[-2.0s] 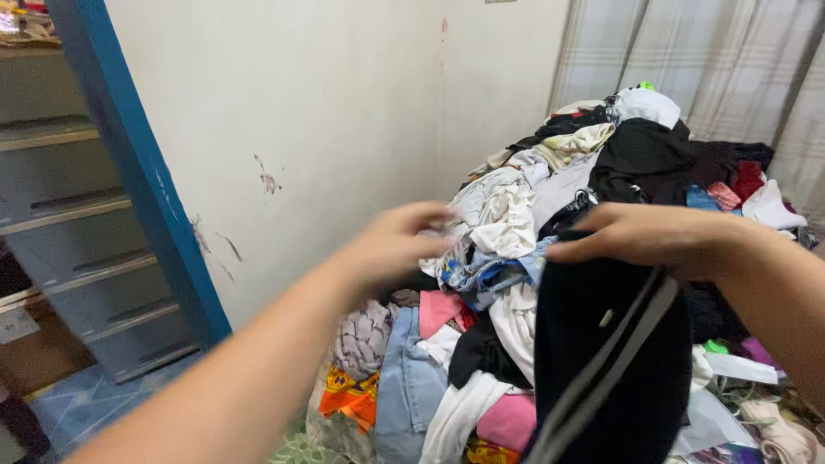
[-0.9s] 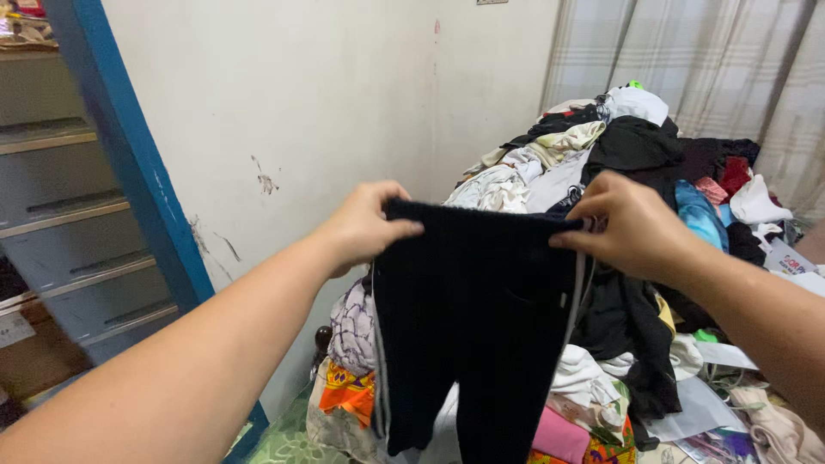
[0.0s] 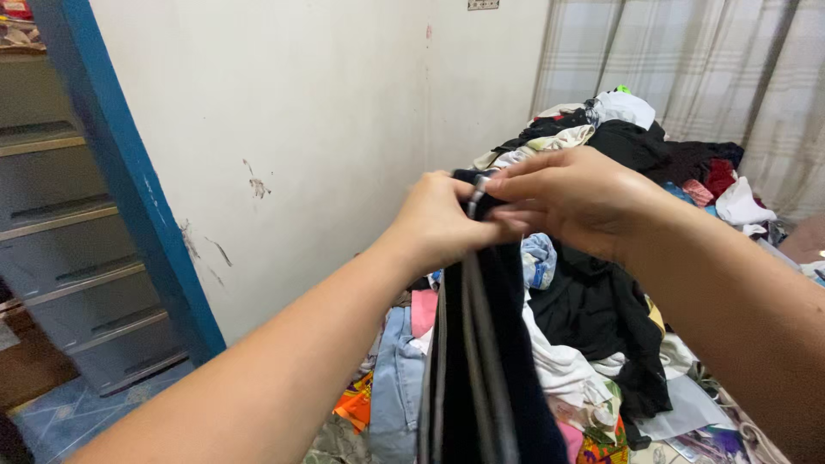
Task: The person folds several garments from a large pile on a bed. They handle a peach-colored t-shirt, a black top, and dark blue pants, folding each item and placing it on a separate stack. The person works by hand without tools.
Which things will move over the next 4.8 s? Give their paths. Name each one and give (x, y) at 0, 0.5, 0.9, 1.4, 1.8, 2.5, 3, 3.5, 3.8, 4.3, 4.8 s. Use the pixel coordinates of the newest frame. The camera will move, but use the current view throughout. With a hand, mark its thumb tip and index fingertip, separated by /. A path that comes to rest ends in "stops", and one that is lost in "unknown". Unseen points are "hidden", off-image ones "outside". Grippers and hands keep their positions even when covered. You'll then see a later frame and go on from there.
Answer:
navy pants with white side stripes: (483, 367) (458, 313) (496, 300) (524, 282) (498, 271) (545, 224) (567, 217) (566, 217) (562, 212) (537, 197) (534, 201)
left hand: (508, 232)/(482, 231) (475, 178)/(477, 170) (451, 325)/(457, 285) (472, 322)/(466, 294) (441, 265)/(435, 245) (476, 190)/(463, 198) (518, 164)/(507, 130) (435, 212)/(430, 221) (458, 219)/(451, 227) (443, 165)/(454, 173) (437, 219)/(427, 216)
right hand: (503, 183)/(496, 186) (498, 204)/(485, 183) (516, 141)/(504, 135) (571, 110)/(562, 111) (608, 143)/(599, 141) (680, 159)/(660, 165) (685, 198)/(703, 227) (515, 225)/(527, 198) (478, 221)/(481, 191) (488, 199)/(493, 199) (483, 233)/(499, 208)

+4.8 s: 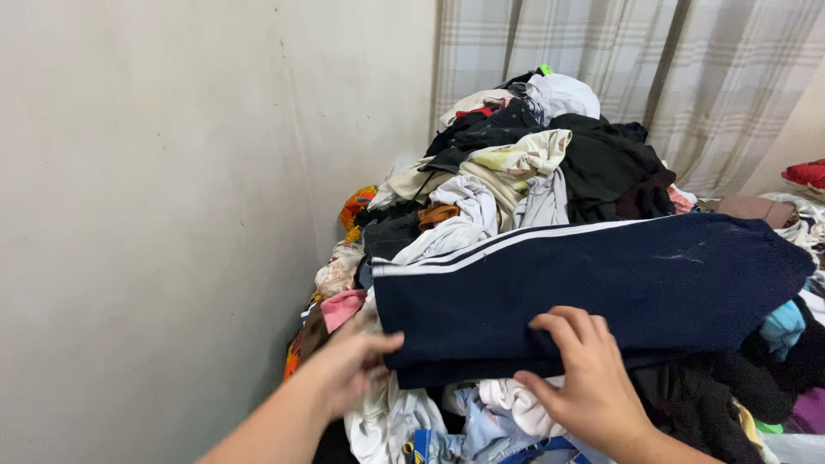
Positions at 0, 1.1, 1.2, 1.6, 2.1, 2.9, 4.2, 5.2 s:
navy pants with white side stripes: (586, 294) (590, 296) (591, 296) (589, 299) (585, 297) (584, 295) (585, 303) (670, 294)
left hand: (399, 336)/(367, 314) (401, 345)/(406, 346) (405, 341)/(406, 342) (368, 314)/(368, 311) (404, 311)/(405, 316) (388, 309)/(392, 279) (405, 304)/(422, 303) (591, 283)/(592, 237)
right hand: (516, 377)/(531, 318) (508, 323)/(518, 316) (503, 330)/(514, 312) (493, 328)/(498, 310) (456, 376)/(413, 304) (460, 328)/(439, 293) (495, 372)/(486, 306) (646, 292)/(635, 274)

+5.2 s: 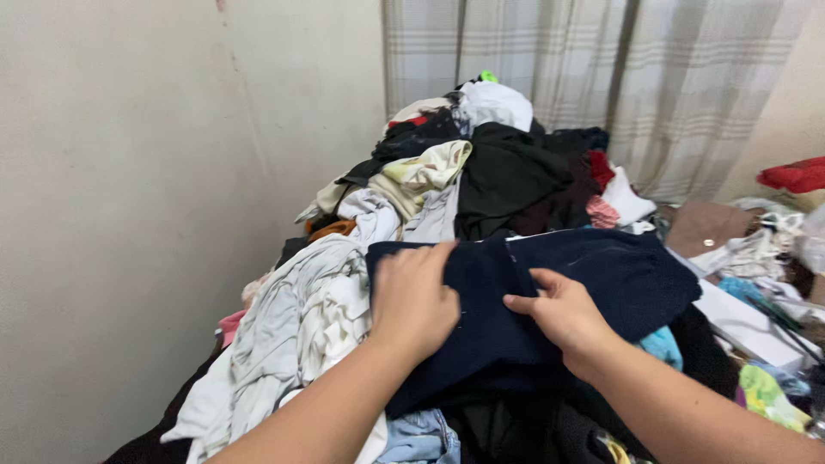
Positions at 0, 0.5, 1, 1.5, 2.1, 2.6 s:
navy pants with white side stripes: (528, 303) (531, 298) (504, 288) (533, 324) (520, 324) (519, 336)
left hand: (445, 292)/(450, 243) (425, 321)/(380, 267) (457, 217)/(419, 138) (544, 296)/(560, 248) (514, 296)/(498, 252) (463, 273)/(435, 276)
right hand: (506, 300)/(508, 281) (468, 310)/(480, 268) (482, 255)/(441, 267) (563, 265)/(547, 252) (521, 311)/(532, 265) (559, 356)/(566, 378)

